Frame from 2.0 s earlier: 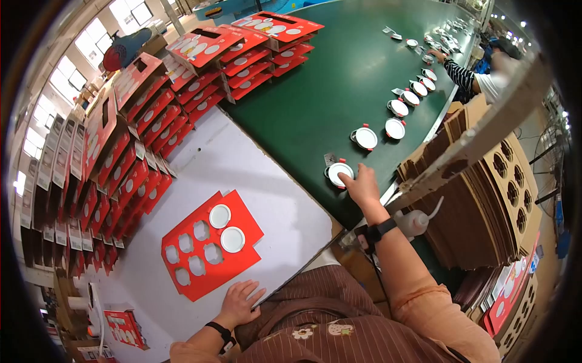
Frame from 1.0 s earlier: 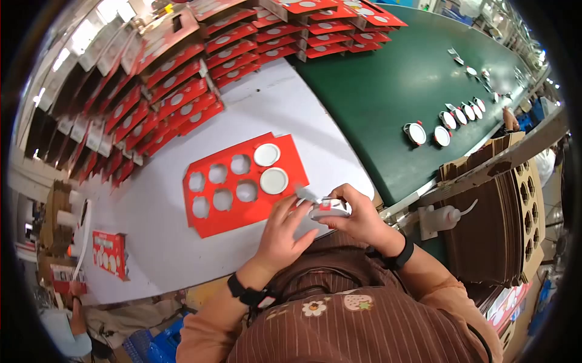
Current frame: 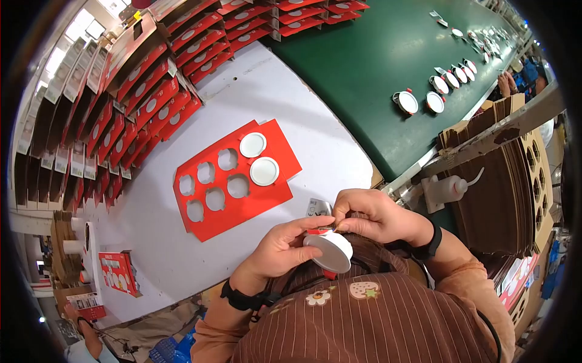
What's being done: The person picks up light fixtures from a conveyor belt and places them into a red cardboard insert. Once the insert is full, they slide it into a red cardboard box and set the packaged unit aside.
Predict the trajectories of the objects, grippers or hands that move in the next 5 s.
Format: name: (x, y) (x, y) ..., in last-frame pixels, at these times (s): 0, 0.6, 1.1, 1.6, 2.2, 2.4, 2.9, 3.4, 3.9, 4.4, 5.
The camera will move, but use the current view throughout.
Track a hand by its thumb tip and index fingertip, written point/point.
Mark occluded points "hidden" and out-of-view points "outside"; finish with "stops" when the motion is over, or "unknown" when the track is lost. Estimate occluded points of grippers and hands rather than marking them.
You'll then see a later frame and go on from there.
red cardboard insert with eight holes: (233, 179) (233, 179) (233, 179) (233, 179) (255, 192) (267, 201) (267, 202) (271, 209) (274, 207) (275, 206) (258, 182)
round white light with red clips: (328, 250) (317, 219) (311, 206) (311, 201) (320, 168) (302, 179) (275, 182) (280, 190) (280, 188) (277, 189) (257, 167)
round white light with red clips: (407, 103) (407, 103) (407, 103) (407, 103) (407, 103) (407, 103) (407, 103) (407, 103) (407, 103) (407, 103) (390, 115)
left hand: (319, 254)/(330, 218) (313, 232)/(309, 202) (295, 218)/(282, 173) (285, 208)/(282, 174) (240, 173)/(235, 181) (253, 183)/(251, 190) (251, 191)/(254, 194) (263, 198)/(261, 200) (272, 197)/(265, 200) (271, 201)/(263, 198) (246, 171)/(244, 175)
right hand: (338, 228)/(337, 219) (327, 227)/(319, 204) (318, 208)/(315, 193) (314, 199)/(309, 188) (323, 159)/(316, 162) (304, 171)/(302, 170) (276, 177)/(283, 166) (281, 182)/(293, 177) (285, 181)/(290, 173) (302, 213)/(284, 198) (398, 116)/(411, 114)

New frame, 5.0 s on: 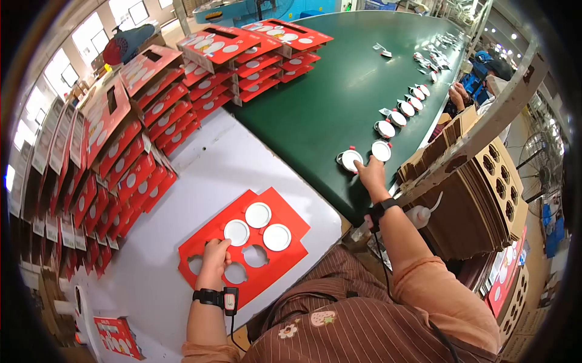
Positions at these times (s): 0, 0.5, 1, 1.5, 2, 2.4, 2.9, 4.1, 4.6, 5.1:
red cardboard insert with eight holes: (240, 247) (239, 249) (239, 249) (239, 249) (239, 249) (238, 252) (247, 251) (243, 239) (242, 226) (242, 226)
round white light with red clips: (236, 233) (234, 232) (234, 232) (234, 232) (234, 232) (233, 232) (239, 233) (237, 224) (238, 207) (238, 207)
round white light with red clips: (351, 161) (309, 193) (288, 268) (294, 297) (282, 275) (277, 266) (259, 253) (256, 244) (254, 229) (254, 229)
round white light with red clips: (381, 151) (381, 151) (381, 151) (381, 151) (381, 151) (381, 151) (381, 151) (381, 151) (361, 160) (281, 243)
left hand: (228, 239)/(226, 243) (264, 239)/(252, 213) (293, 271)/(282, 236) (296, 298)/(298, 274) (284, 279)/(277, 263) (240, 265)/(241, 266) (253, 266)/(252, 264) (251, 261)/(246, 250) (245, 250)/(231, 240) (278, 252)/(274, 225)
right hand: (356, 164)/(369, 159) (319, 201)/(327, 191) (301, 260)/(294, 254) (296, 278)/(295, 273) (301, 277)/(295, 261) (288, 258)/(285, 252) (268, 247)/(269, 235) (318, 195)/(316, 183) (358, 165)/(370, 159) (290, 248)/(287, 225)

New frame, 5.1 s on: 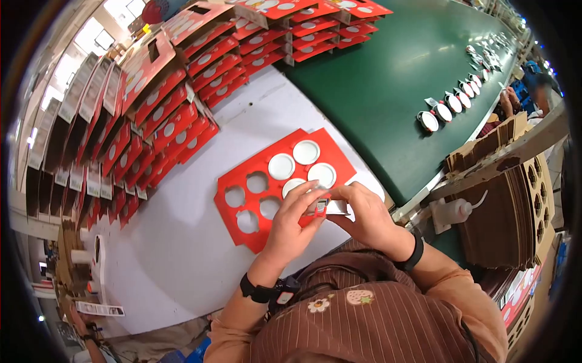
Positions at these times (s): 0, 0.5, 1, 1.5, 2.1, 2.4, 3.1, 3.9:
red cardboard insert with eight holes: (280, 188) (280, 188) (280, 188) (300, 194) (304, 197) (306, 198) (294, 192) (287, 183)
round white light with red clips: (281, 166) (281, 166) (281, 166) (299, 164) (309, 167) (312, 166) (295, 172) (288, 162)
round white light with red clips: (294, 188) (294, 188) (294, 188) (324, 195) (328, 201) (331, 199) (314, 197) (305, 188)
round white light with red clips: (333, 208) (325, 246) (304, 199) (282, 185) (282, 191) (286, 191) (271, 188) (264, 178)
round white light with red clips: (429, 121) (429, 121) (429, 121) (429, 121) (429, 121) (429, 121) (429, 121) (350, 155)
left hand: (320, 218)/(322, 189) (320, 251)/(316, 220) (255, 191)/(241, 186) (268, 209)/(257, 199) (275, 209)/(270, 200) (281, 210)/(271, 199) (260, 202)/(250, 193) (309, 192)/(309, 162)
right hand: (334, 216)/(337, 190) (323, 227)/(322, 223) (311, 194)/(312, 191) (286, 180)/(293, 171) (288, 186)/(290, 181) (293, 182)/(294, 174) (377, 131)/(382, 122) (350, 165)/(361, 150)

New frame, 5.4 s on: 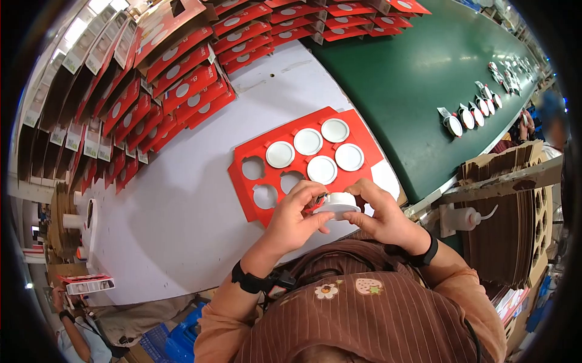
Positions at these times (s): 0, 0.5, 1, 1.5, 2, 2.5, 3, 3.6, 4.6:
red cardboard insert with eight holes: (304, 163) (304, 163) (302, 167) (305, 168) (306, 169) (306, 166) (309, 162) (319, 147) (314, 148)
round white light with red clips: (308, 142) (308, 142) (308, 142) (309, 144) (309, 142) (309, 142) (312, 140) (314, 131) (318, 126)
round white light with red clips: (322, 170) (322, 170) (324, 166) (329, 167) (331, 166) (329, 166) (331, 166) (325, 160) (333, 154)
round white light with red clips: (280, 154) (280, 154) (281, 157) (283, 160) (284, 159) (284, 158) (286, 155) (287, 145) (290, 140)
round white light with red clips: (337, 204) (327, 212) (308, 186) (299, 188) (298, 186) (299, 186) (302, 183) (301, 172) (306, 167)
round white light with red clips: (454, 125) (454, 125) (454, 125) (454, 125) (454, 125) (454, 125) (454, 125) (454, 125) (347, 192)
left hand: (329, 216)/(331, 190) (317, 228)/(317, 190) (284, 193)/(280, 189) (290, 204)/(285, 194) (295, 207)/(282, 192) (296, 204)/(284, 189) (297, 201)/(282, 186) (290, 183)/(280, 174) (334, 200)/(338, 175)
right hand: (346, 217)/(344, 193) (338, 215)/(333, 194) (315, 182)/(319, 172) (310, 183)/(312, 169) (311, 178)/(312, 169) (316, 190)/(307, 174) (322, 205)/(313, 192) (459, 131)/(470, 142) (352, 199)/(360, 178)

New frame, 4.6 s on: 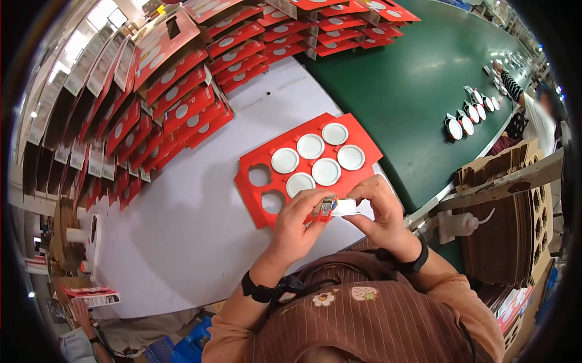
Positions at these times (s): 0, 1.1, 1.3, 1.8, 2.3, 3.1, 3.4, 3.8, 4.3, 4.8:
red cardboard insert with eight holes: (307, 167) (318, 173) (320, 175) (321, 177) (322, 180) (324, 183) (325, 183) (323, 181) (297, 181) (301, 175)
round white light with red clips: (310, 146) (324, 143) (324, 146) (326, 151) (326, 155) (326, 158) (326, 158) (321, 159) (294, 157) (300, 153)
round white light with red clips: (326, 172) (350, 167) (350, 169) (349, 172) (351, 176) (351, 175) (352, 176) (347, 177) (316, 179) (322, 173)
round white light with red clips: (285, 161) (296, 157) (298, 161) (303, 169) (305, 177) (305, 183) (306, 183) (302, 181) (279, 173) (279, 173)
round white light with red clips: (300, 185) (325, 193) (326, 196) (333, 195) (339, 193) (338, 197) (338, 197) (329, 200) (296, 199) (301, 194)
round white light with red clips: (340, 208) (294, 177) (290, 181) (288, 191) (288, 205) (286, 208) (287, 209) (284, 205) (258, 194) (259, 194)
round white light with red clips: (454, 129) (454, 129) (454, 129) (454, 129) (454, 129) (454, 129) (454, 129) (454, 129) (447, 134) (379, 131)
left hand: (328, 216)/(331, 192) (257, 185)/(263, 180) (262, 189)/(268, 180) (269, 198)/(276, 189) (273, 211)/(279, 200) (274, 214)/(279, 202) (274, 215)/(278, 202) (268, 209)/(271, 199) (239, 196)/(240, 181) (265, 187)/(265, 168)
right hand: (346, 214)/(352, 194) (296, 171)/(303, 162) (292, 173)/(298, 166) (293, 183)/(297, 177) (294, 199)/(296, 189) (304, 211)/(291, 191) (305, 216)/(292, 194) (316, 224)/(300, 211) (448, 133)/(456, 142) (377, 141)/(387, 133)

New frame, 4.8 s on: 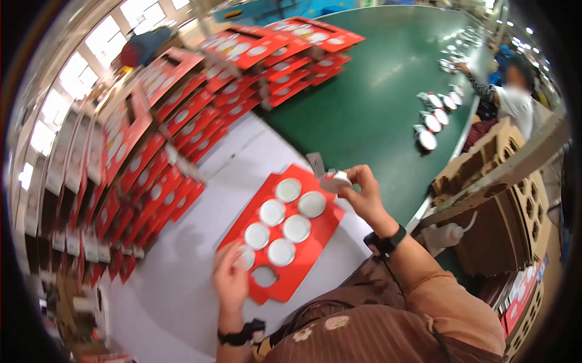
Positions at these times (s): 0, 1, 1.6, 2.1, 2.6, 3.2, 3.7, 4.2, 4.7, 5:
round white light with red clips: (336, 182) (284, 296) (282, 303) (312, 302) (331, 299) (330, 300) (287, 278) (276, 292) (268, 278) (265, 283)
left hand: (242, 258)/(238, 242) (289, 298)/(278, 274) (239, 288)/(224, 279) (236, 285)/(235, 277) (240, 284)/(239, 276) (239, 281)/(241, 274) (246, 290)/(235, 285) (278, 295)/(277, 285) (252, 289)/(254, 279) (255, 291)/(257, 278)
right hand: (340, 186)/(348, 176) (296, 294)/(293, 279) (303, 302)/(295, 303) (328, 302)/(325, 314) (345, 297)/(347, 308) (347, 300)/(349, 304) (292, 265)/(294, 259) (280, 279)/(279, 272) (272, 267)/(279, 259) (269, 271)/(276, 265)

